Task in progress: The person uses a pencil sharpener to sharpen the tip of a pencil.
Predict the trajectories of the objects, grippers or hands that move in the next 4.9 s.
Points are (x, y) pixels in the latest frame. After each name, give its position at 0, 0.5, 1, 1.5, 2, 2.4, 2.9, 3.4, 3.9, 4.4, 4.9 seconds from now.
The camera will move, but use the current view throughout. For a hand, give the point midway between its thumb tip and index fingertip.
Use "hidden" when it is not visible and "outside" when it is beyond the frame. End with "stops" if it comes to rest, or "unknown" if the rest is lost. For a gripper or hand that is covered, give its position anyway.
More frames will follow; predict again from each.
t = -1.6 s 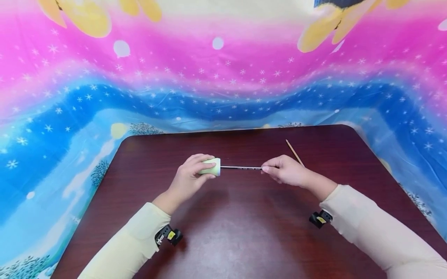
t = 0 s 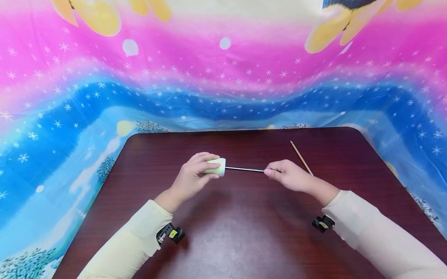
right hand: (269, 176) (264, 163) (266, 170) (267, 172) (264, 171) (267, 165) (265, 171) (266, 177) (264, 166) stops

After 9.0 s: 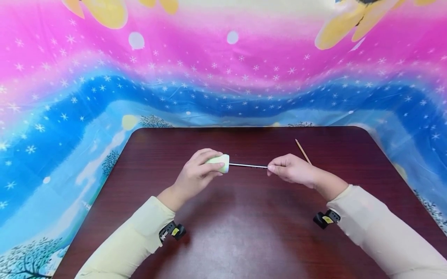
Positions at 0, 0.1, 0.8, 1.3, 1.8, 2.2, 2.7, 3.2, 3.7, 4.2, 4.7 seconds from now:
left hand: (226, 171) (225, 169) (222, 165) (223, 170) (221, 164) (223, 169) (222, 166) (219, 163) (223, 170) (220, 164) (222, 169)
right hand: (271, 173) (268, 168) (272, 166) (272, 169) (270, 163) (269, 169) (267, 163) (272, 161) (274, 171) (268, 162) (269, 167)

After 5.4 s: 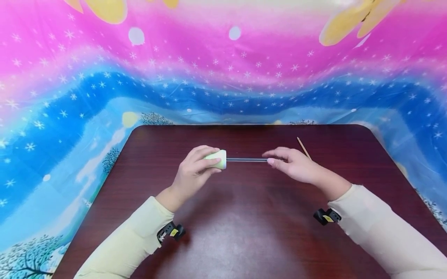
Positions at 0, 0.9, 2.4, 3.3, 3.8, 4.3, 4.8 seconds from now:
right hand: (268, 160) (273, 168) (271, 168) (274, 161) (272, 170) (271, 162) (271, 169)

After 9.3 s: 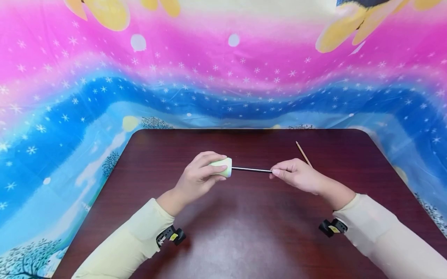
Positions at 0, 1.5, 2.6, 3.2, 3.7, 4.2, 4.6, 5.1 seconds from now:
left hand: (228, 174) (225, 170) (224, 171) (223, 173) (224, 171) (223, 171) (226, 178) (223, 167)
right hand: (274, 175) (268, 165) (267, 169) (271, 175) (267, 170) (269, 176) (272, 184) (267, 164)

